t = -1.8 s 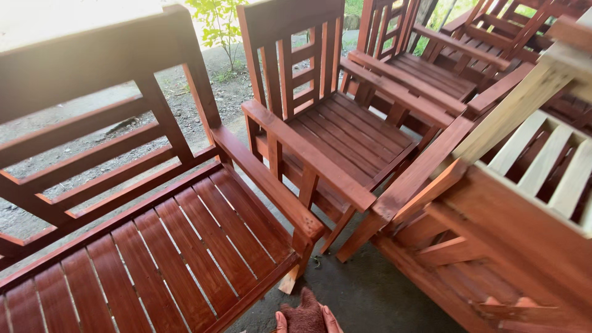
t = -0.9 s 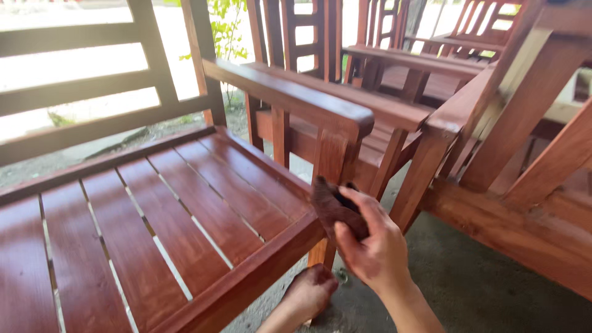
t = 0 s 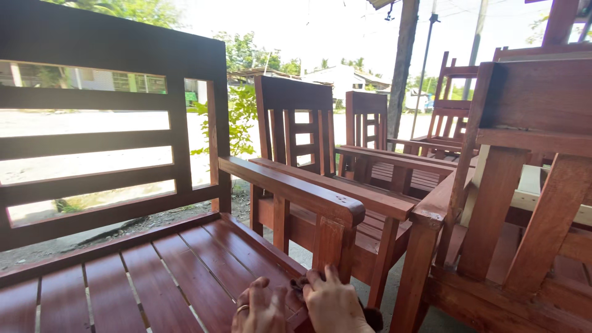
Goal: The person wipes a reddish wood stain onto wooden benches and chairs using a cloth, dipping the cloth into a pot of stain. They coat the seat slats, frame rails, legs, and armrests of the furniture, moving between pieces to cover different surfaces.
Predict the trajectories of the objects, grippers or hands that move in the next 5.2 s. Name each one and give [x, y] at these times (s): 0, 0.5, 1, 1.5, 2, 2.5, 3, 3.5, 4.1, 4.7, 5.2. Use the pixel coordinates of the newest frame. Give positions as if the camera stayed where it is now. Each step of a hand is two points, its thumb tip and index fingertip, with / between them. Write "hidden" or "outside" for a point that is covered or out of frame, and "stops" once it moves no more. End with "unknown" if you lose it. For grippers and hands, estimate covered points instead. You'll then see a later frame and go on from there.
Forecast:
dark brown stain-soaked cloth: [324, 298] [301, 288] [355, 245] [340, 265] [371, 228] [339, 248] [359, 252] [344, 310] outside outside outside
left hand: [281, 306]/[284, 286] [268, 319]/[272, 302] [274, 329]/[273, 299] [283, 326]/[285, 297] [279, 331]/[282, 302] [277, 328]/[279, 298] outside outside outside outside outside
right hand: [314, 297]/[314, 287] [306, 309]/[301, 290] [352, 263]/[362, 244] [344, 278]/[337, 269] [373, 247]/[366, 228] [345, 260]/[335, 248] [370, 238]/[378, 224] [354, 316]/[368, 301] outside [338, 332]/[358, 316] outside

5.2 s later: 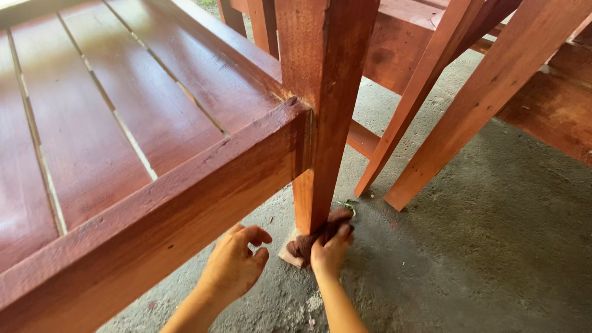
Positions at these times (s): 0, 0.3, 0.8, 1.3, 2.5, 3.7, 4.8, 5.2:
dark brown stain-soaked cloth: [317, 237] [308, 242] [337, 110] [323, 196] [307, 206] [302, 225] [287, 234] [295, 221]
left hand: [263, 252]/[266, 242] [258, 261]/[261, 247] [265, 256]/[270, 245] [269, 251]/[275, 241] [267, 267]/[269, 252] [236, 283]/[241, 270] [243, 274]/[250, 254] [274, 218]/[274, 203]
right hand: [322, 228]/[345, 216] [320, 236]/[335, 223] [351, 100]/[378, 73] [322, 209]/[333, 191] [292, 233]/[281, 224] [281, 243]/[284, 232] [308, 245]/[301, 243] [285, 236]/[305, 205]

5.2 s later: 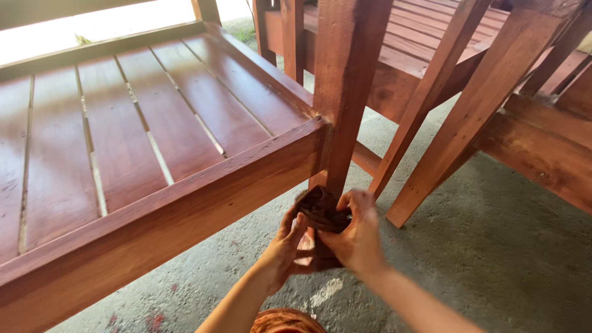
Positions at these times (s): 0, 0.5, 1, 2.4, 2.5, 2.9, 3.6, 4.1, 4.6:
dark brown stain-soaked cloth: [320, 220] [309, 213] [305, 232] [296, 239] [293, 246] [301, 263] [301, 270] [336, 272] [322, 279]
left hand: [302, 217]/[300, 209] [299, 190]/[301, 187] [304, 218]/[301, 213] [291, 222]/[286, 224] [289, 228]/[283, 232] [317, 253]/[278, 230] [310, 266]/[301, 261] [322, 259]/[315, 252] [297, 251]/[301, 242]
right hand: [313, 228]/[331, 205] [351, 213]/[346, 213] [361, 221]/[356, 220] [319, 246]/[321, 233] [317, 253]/[318, 241] [310, 274]/[312, 261] [329, 268]/[326, 264] [340, 258]/[339, 247] [318, 275]/[311, 263]

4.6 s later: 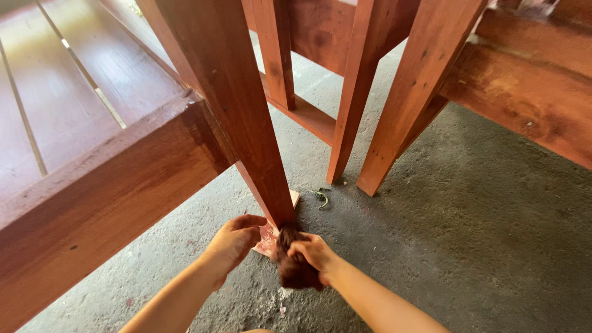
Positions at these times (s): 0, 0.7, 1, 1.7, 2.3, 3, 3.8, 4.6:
dark brown stain-soaked cloth: [294, 259] outside [275, 86] [307, 40] [294, 33] [278, 191] [266, 182] [278, 185]
left hand: [257, 238]/[264, 225] [257, 212]/[265, 194] [230, 187]/[244, 171] [64, 157]/[97, 127] [115, 51]/outside [253, 229]/[245, 226] [215, 263]/[210, 255] [286, 249]/[266, 229]
right hand: [289, 256]/[282, 243] outside [263, 27]/[240, 38] outside outside [265, 175]/[259, 179] [266, 187]/[264, 154] [267, 171]/[256, 166]

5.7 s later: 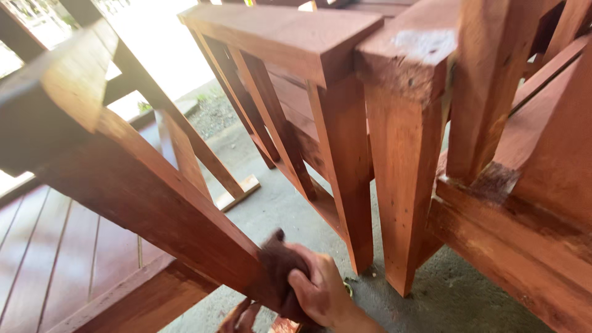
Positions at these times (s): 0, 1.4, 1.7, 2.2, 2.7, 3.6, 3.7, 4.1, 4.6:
dark brown stain-soaked cloth: [281, 273] [259, 243] [275, 262] [298, 281] [295, 273] [198, 255] [183, 261] outside [238, 244]
left hand: [254, 299]/[247, 282] [235, 316]/[226, 298] [235, 332]/[229, 308] outside/[232, 320] outside/[242, 322] outside outside outside outside
right hand: [294, 264]/[276, 245] [234, 214]/[214, 233] [244, 234]/[224, 252] [257, 268]/[254, 295] [278, 250]/[282, 264] [191, 241]/[213, 215] [175, 247]/[195, 230] outside [233, 245]/[256, 229]

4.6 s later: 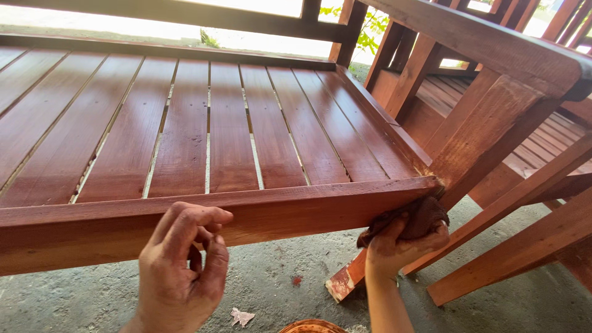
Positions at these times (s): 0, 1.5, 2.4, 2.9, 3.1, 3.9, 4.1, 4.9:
dark brown stain-soaked cloth: [407, 220] [410, 235] [390, 208] [136, 264] [259, 231] [551, 120] [540, 118] [399, 252]
left hand: [217, 233]/[224, 216] [286, 251]/[297, 234] [201, 229]/[208, 215] [93, 218]/[85, 197] [143, 218]/[142, 197] [307, 224]/[314, 209] [344, 230]/[348, 211] [365, 244]/[369, 223]
right hand: [401, 219]/[436, 218] [416, 218]/[432, 210] [368, 209]/[396, 203] [106, 249]/[112, 225] [243, 235]/[268, 212] [542, 104]/outside [498, 122]/outside [373, 249]/[421, 246]

